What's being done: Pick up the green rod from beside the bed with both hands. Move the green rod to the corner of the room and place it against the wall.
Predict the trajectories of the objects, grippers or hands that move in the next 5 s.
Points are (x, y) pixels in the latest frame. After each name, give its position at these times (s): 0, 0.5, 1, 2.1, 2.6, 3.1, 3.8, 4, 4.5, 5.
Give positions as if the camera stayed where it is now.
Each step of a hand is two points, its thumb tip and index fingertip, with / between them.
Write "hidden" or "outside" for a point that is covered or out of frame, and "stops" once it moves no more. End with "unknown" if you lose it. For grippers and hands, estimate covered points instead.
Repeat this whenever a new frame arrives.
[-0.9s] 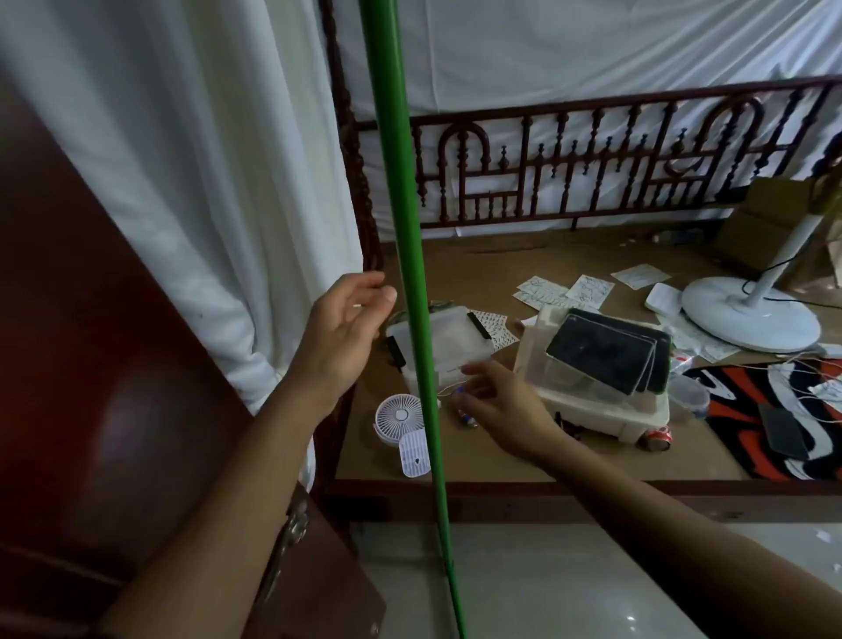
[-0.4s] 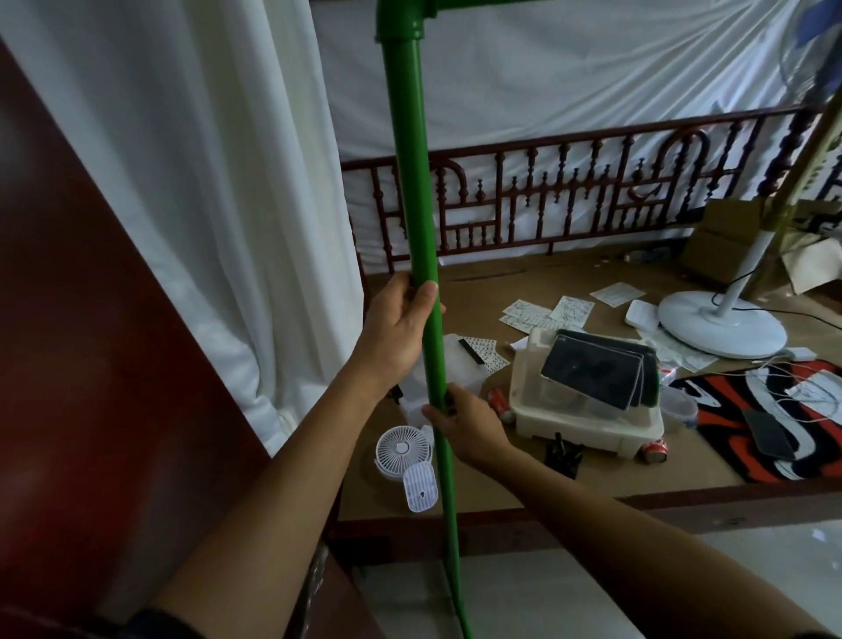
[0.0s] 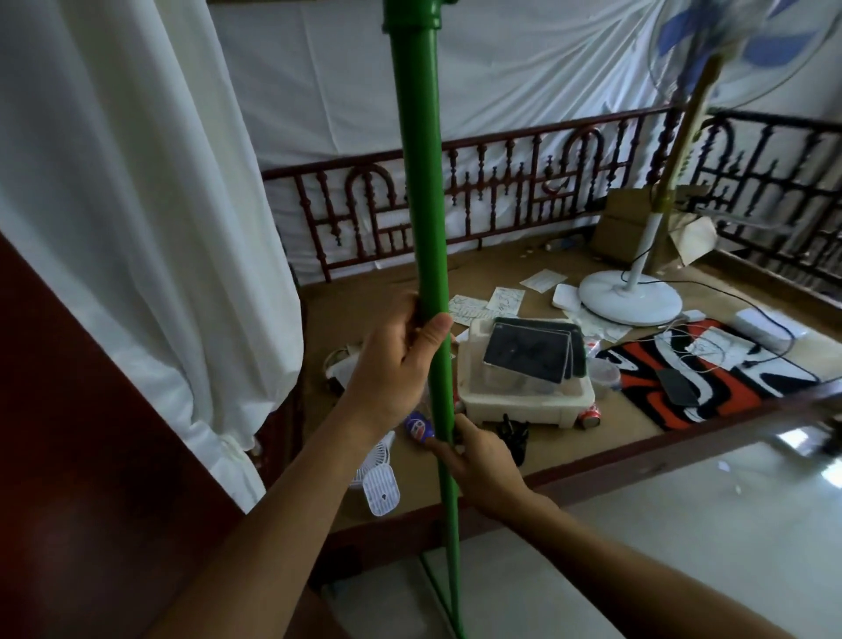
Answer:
green pipe clothes rack: (437, 329) (700, 315) outside outside outside outside hidden hidden hidden outside
left hand: (450, 313)/(451, 316) (748, 318)/(732, 322) outside outside outside outside unknown
right hand: (424, 436)/(437, 436) (612, 448)/(620, 457) (770, 434)/(767, 444) outside outside outside unknown

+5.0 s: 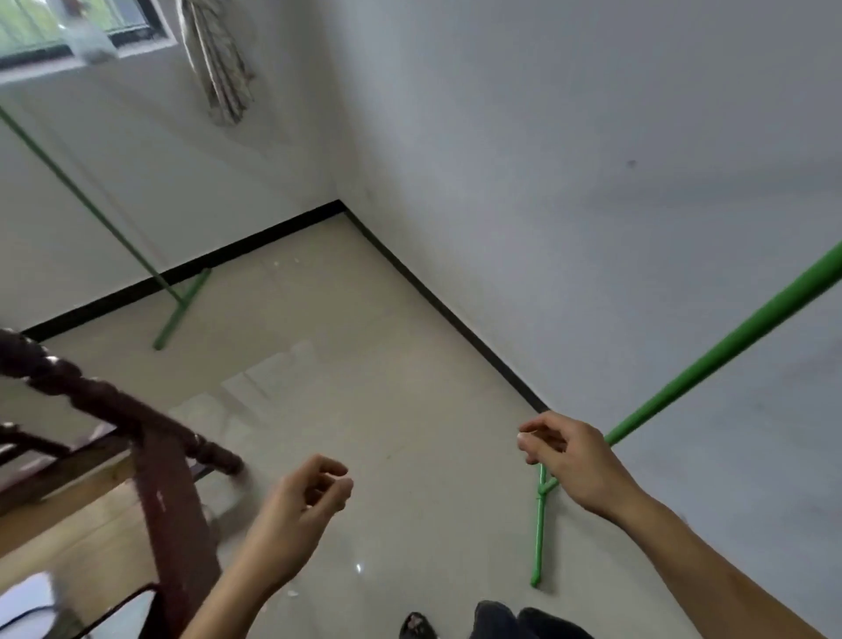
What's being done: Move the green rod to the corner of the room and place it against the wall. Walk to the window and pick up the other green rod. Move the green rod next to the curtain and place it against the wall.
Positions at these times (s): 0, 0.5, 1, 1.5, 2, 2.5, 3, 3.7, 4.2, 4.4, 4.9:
green pipe clothes rack: (730, 347) (730, 347) (730, 347) (730, 347) (730, 347) (730, 347) outside outside outside outside outside
left hand: (355, 484)/(352, 483) (156, 447)/(161, 446) (89, 307)/(94, 306) outside outside outside outside outside outside outside outside
right hand: (519, 439)/(518, 439) (380, 335)/(377, 335) (256, 213)/(252, 213) (153, 167)/(148, 165) (40, 121)/(36, 120) outside outside (95, 61)/(109, 68) (164, 48)/(174, 55) (189, 45)/(195, 52) (237, 35)/(247, 39)

